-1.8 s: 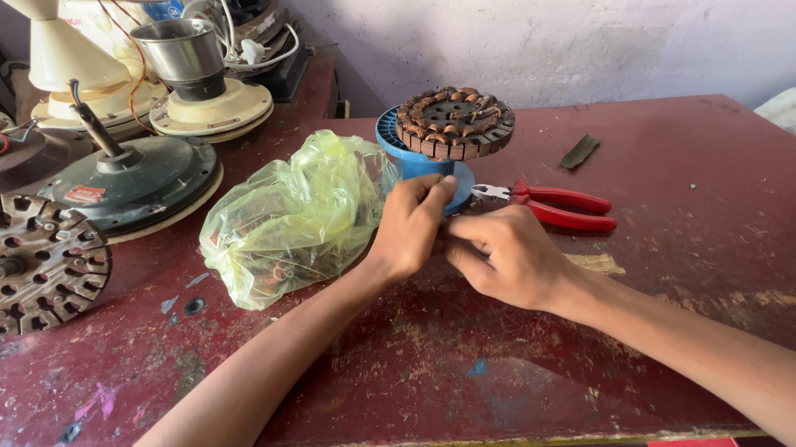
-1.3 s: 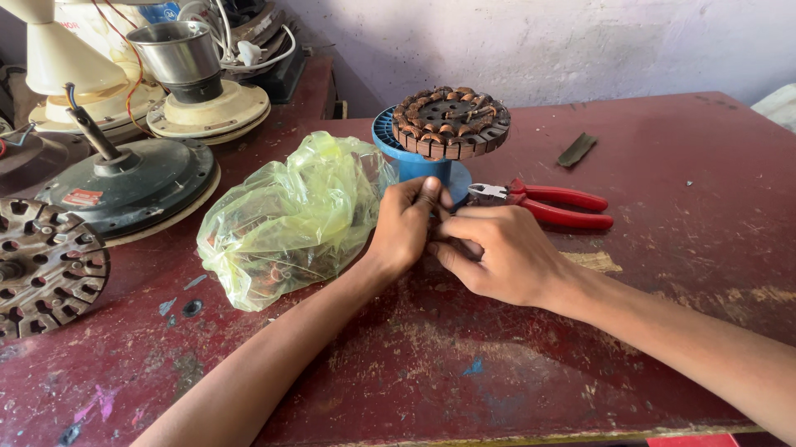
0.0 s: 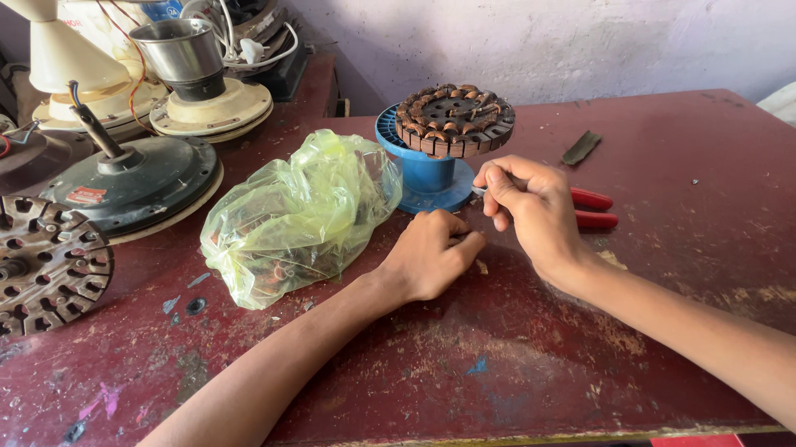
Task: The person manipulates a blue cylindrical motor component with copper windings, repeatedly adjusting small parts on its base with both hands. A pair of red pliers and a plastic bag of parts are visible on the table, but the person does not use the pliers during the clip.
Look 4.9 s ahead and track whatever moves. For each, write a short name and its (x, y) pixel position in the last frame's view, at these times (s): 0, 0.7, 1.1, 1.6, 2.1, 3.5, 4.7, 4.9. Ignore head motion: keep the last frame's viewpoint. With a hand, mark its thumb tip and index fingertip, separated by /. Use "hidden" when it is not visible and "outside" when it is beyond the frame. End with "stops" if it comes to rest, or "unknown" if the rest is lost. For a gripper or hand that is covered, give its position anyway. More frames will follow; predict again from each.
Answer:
thin copper wire: (474, 206) (455, 207) (452, 211) (476, 211) (477, 208) (451, 207) (435, 224) (441, 221)
left hand: (476, 241)/(455, 257) (440, 180)/(429, 216) (452, 197)/(443, 232) (472, 207)/(461, 237) (470, 215)/(449, 242) (438, 202)/(459, 205) (426, 186)/(440, 215) (436, 194)/(452, 215)
right hand: (490, 172)/(478, 189) (477, 192)/(471, 212) (460, 207)/(466, 215) (505, 156)/(488, 186) (527, 135)/(488, 160) (462, 211)/(464, 205) (448, 258)/(440, 242) (451, 260)/(450, 251)

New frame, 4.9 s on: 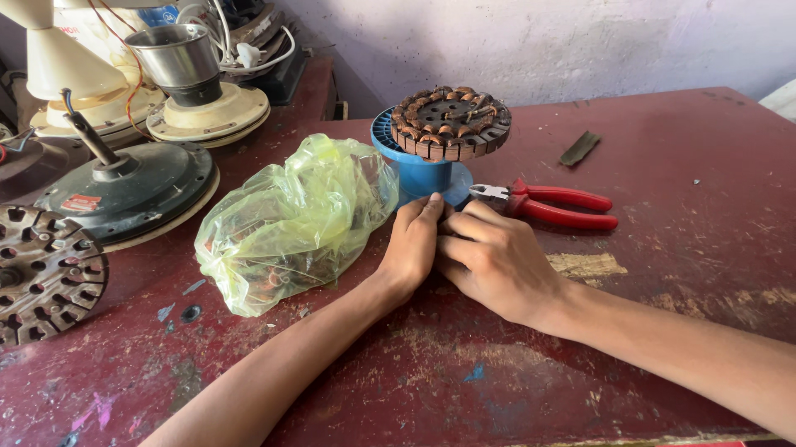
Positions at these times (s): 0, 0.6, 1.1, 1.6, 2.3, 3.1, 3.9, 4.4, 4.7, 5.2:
thin copper wire: (440, 223) (447, 226) (441, 220) (447, 215) (456, 209) (452, 197) (451, 194) (460, 192) (445, 182) (435, 200)
left hand: (435, 196)/(451, 217) (439, 191)/(444, 233) (423, 177)/(423, 217) (437, 191)/(424, 230) (453, 218)/(428, 243) (439, 192)/(426, 226) (434, 199)/(408, 222) (451, 228)/(436, 235) (449, 227)/(437, 230) (443, 250)/(426, 252)
right hand: (450, 263)/(449, 254) (460, 238)/(457, 236) (456, 221)/(465, 222) (459, 214)/(470, 213) (464, 186)/(458, 199) (462, 188)/(462, 199) (465, 183)/(461, 198) (483, 132)/(471, 153) (445, 122)/(434, 138) (438, 182)/(436, 191)

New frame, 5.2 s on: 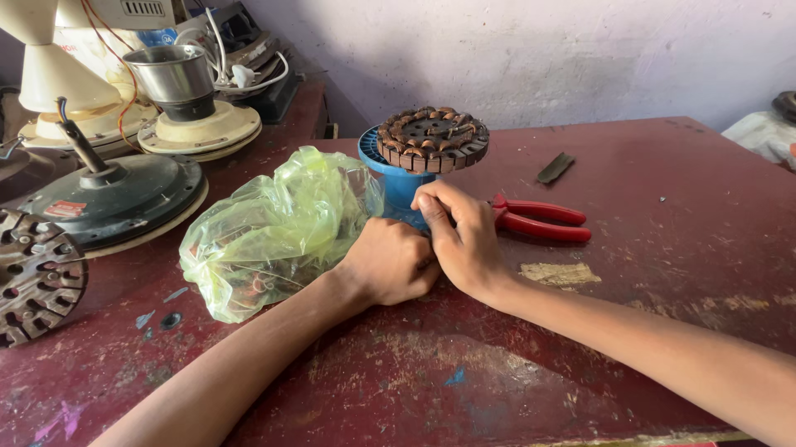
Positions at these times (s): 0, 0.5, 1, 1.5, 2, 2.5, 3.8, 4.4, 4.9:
thin copper wire: (420, 216) (419, 216) (407, 214) (432, 222) (439, 223) (434, 213) (450, 215) hidden hidden
left hand: (429, 266)/(412, 267) (429, 267)/(412, 268) (425, 276)/(413, 272) (416, 259)/(404, 261) (406, 256)/(391, 261) (404, 253)/(385, 255) (426, 268)/(407, 264) (446, 287)/(450, 263) (440, 291)/(436, 278)
right hand: (423, 197)/(421, 206) (418, 198)/(418, 205) (412, 200)/(405, 205) (448, 190)/(460, 207) (462, 182)/(485, 198) (458, 180)/(465, 204) (504, 120)/(474, 136) (411, 206)/(416, 210) (427, 214)/(430, 230)

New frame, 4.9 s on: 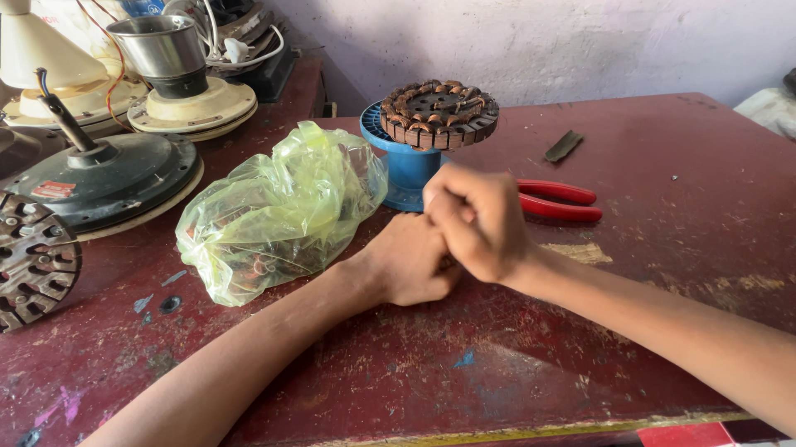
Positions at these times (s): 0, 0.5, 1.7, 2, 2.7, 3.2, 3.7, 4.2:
thin copper wire: hidden (447, 191) (405, 202) (394, 205) (400, 228) (414, 215) (409, 222) (409, 190)
left hand: (444, 273)/(439, 261) (390, 221)/(379, 233) (430, 209)/(422, 210) (398, 159)/(382, 190) (404, 192)/(410, 216) (430, 215)/(434, 199) (408, 203)/(397, 214) (399, 168)/(425, 196)
right hand: (432, 194)/(435, 211) (518, 92)/(506, 110) (401, 238)/(410, 250) (396, 251)/(407, 264) (394, 254)/(409, 264) (422, 234)/(420, 240) (415, 247)/(416, 248) (419, 198)/(409, 190)

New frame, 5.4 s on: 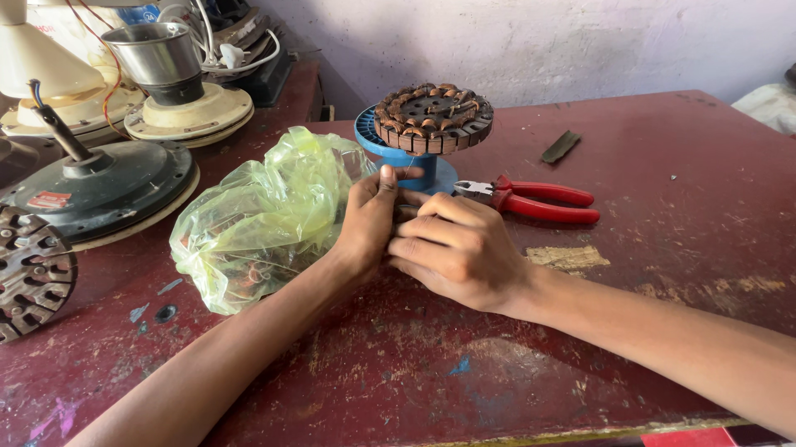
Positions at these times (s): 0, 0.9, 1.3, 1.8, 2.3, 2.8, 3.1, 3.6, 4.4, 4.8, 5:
thin copper wire: (398, 206) (410, 204) (404, 212) (404, 212) (413, 211) (404, 210) (415, 192) (424, 187) (417, 183) stops
left hand: (386, 167)/(418, 178) (403, 182)/(425, 212) (397, 173)/(415, 209) (379, 160)/(386, 208) (406, 183)/(426, 226) (395, 174)/(415, 216) (404, 196)/(399, 232) (419, 196)/(397, 233) stops
right hand: (397, 262)/(394, 249) (421, 213)/(420, 207) (409, 243)/(409, 236) (414, 222)/(428, 220) (417, 239)/(416, 225) (413, 222)/(415, 211) (420, 190)/(423, 185) (433, 171)/(418, 178) (422, 169)/(408, 169) (418, 168)/(410, 169) (416, 165)/(405, 169)

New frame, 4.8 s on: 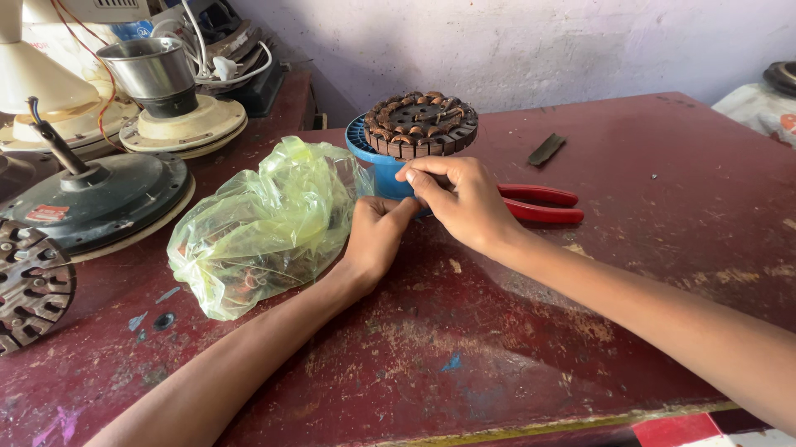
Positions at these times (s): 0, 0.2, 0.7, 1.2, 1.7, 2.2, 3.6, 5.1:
thin copper wire: (408, 190) (405, 188) (404, 194) (402, 195) (414, 208) (424, 214) (397, 218) (435, 175)
left hand: (412, 202)/(393, 239) (410, 200)/(395, 240) (407, 203)/(389, 237) (393, 201)/(380, 235) (429, 230)/(408, 254) (417, 219)/(401, 253) (380, 174)/(412, 197) (417, 186)/(437, 222)
right hand: (409, 173)/(401, 175) (407, 170)/(396, 174) (406, 177)/(401, 184) (411, 186)/(403, 185) (411, 178)/(403, 171) (448, 200)/(444, 202) (424, 248)/(427, 253) (455, 140)/(445, 147)

